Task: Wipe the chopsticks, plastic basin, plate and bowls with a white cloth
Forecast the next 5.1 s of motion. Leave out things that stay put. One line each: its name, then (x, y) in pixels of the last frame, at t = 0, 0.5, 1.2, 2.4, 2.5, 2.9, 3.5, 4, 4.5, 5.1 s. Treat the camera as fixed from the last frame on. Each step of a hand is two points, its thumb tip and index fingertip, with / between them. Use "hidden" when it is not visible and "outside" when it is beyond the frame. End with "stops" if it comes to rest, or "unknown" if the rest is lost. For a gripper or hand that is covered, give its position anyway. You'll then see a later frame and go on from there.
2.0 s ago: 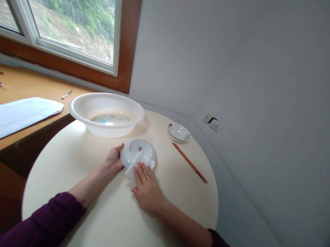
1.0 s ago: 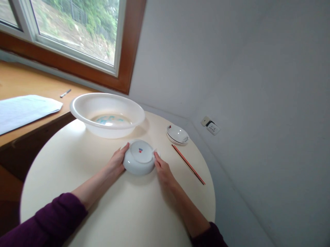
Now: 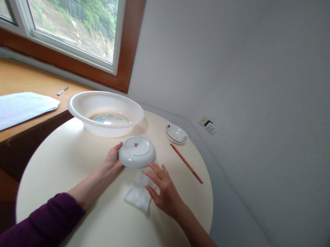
pale blue-grey plate: (137, 152) (145, 154) (153, 147) (151, 135) stops
left hand: (124, 144)/(129, 141) (132, 146)/(140, 145) (129, 144)/(131, 145) (123, 142)/(125, 143) stops
right hand: (148, 188)/(142, 173) (165, 156)/(158, 144) (164, 150)/(163, 151) (158, 145)/(159, 143) (158, 145)/(159, 144) (162, 146)/(164, 144) (171, 141)/(172, 138) (170, 137)/(171, 139) stops

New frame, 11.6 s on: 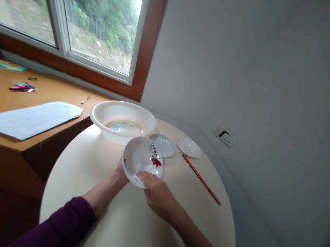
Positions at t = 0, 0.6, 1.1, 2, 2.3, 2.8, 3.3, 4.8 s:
white cloth: (145, 172) (152, 171) (152, 171) (150, 177) (151, 173) (148, 158) (152, 155) (153, 194)
white bowl with red flower pattern: hidden (148, 160) (151, 162) (156, 165) (158, 171) (156, 173) (155, 169) (156, 169)
right hand: (145, 187)/(135, 175) (157, 183)/(146, 173) (156, 184)/(144, 178) (150, 192)/(141, 187) (160, 167)/(148, 155) (150, 165)/(149, 161) (157, 159)/(156, 154) (157, 191)/(157, 198)

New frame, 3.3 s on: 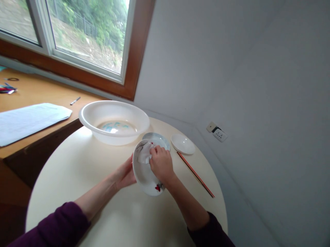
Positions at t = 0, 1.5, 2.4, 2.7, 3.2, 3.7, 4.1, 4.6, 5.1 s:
white cloth: (146, 154) (147, 193) (163, 180) (184, 176) (177, 167) (169, 148) (156, 141) (141, 148) (132, 162)
white bowl with red flower pattern: (150, 167) (150, 167) (152, 163) (159, 164) (155, 160) (149, 156) stops
left hand: (138, 154)/(150, 155) (137, 155)/(150, 158) (134, 150)/(152, 159) (137, 155)/(150, 158) (138, 155)/(146, 153) (134, 151)/(140, 146) (133, 149)/(142, 147) (128, 147)/(145, 148) (129, 146)/(147, 150)
right hand: (151, 158)/(150, 153) (152, 189)/(152, 196) (157, 179)/(157, 187) (174, 175)/(167, 180) (176, 159)/(166, 157) (170, 151)/(167, 143) (151, 149)/(149, 138) (134, 160)/(134, 146) (134, 177)/(127, 163)

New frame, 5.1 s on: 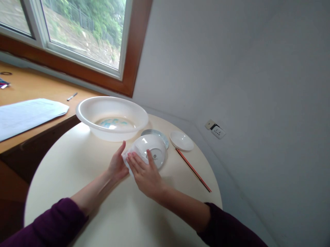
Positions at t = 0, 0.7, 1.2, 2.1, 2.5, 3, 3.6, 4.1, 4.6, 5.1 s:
white cloth: (131, 158) (146, 175) (167, 143) (155, 158) (137, 160) (173, 156) (167, 206) (161, 198) hidden hidden
white bowl with red flower pattern: (147, 154) (150, 154) (149, 159) (148, 155) (147, 153) (148, 155) (146, 159) (145, 166) (161, 141) (157, 138)
left hand: (128, 142)/(145, 146) (132, 147)/(141, 145) (133, 149)/(143, 146) (130, 147)/(139, 145) (130, 147)/(139, 145) (129, 146)/(133, 145) (127, 144)/(135, 145) (129, 143)/(141, 144) (133, 144)/(142, 143) (133, 147)/(140, 147)
right hand: (133, 172)/(126, 159) (152, 184)/(137, 185) (163, 158)/(159, 142) (160, 174)/(149, 164) (144, 172)/(134, 167) (180, 159)/(173, 162) (156, 181)/(155, 188) (153, 184)/(156, 182) (166, 154)/(166, 153) (160, 147)/(161, 148)

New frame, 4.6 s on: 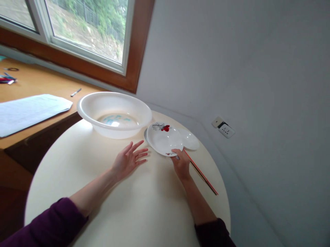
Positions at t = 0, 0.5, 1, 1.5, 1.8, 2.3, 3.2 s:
white bowl with red flower pattern: (165, 139) (160, 136) stops
left hand: (135, 142)/(144, 141) (135, 145)/(143, 145) (135, 146)/(141, 147) (134, 145)/(140, 146) (134, 145)/(139, 147) (138, 147)/(142, 149) (138, 147)/(141, 149)
right hand: (170, 153)/(170, 152) (164, 146)/(164, 146) (162, 146)/(164, 145) (163, 146)/(166, 140) (171, 149)/(174, 141) (198, 130)/(196, 127) (181, 145)/(182, 146)

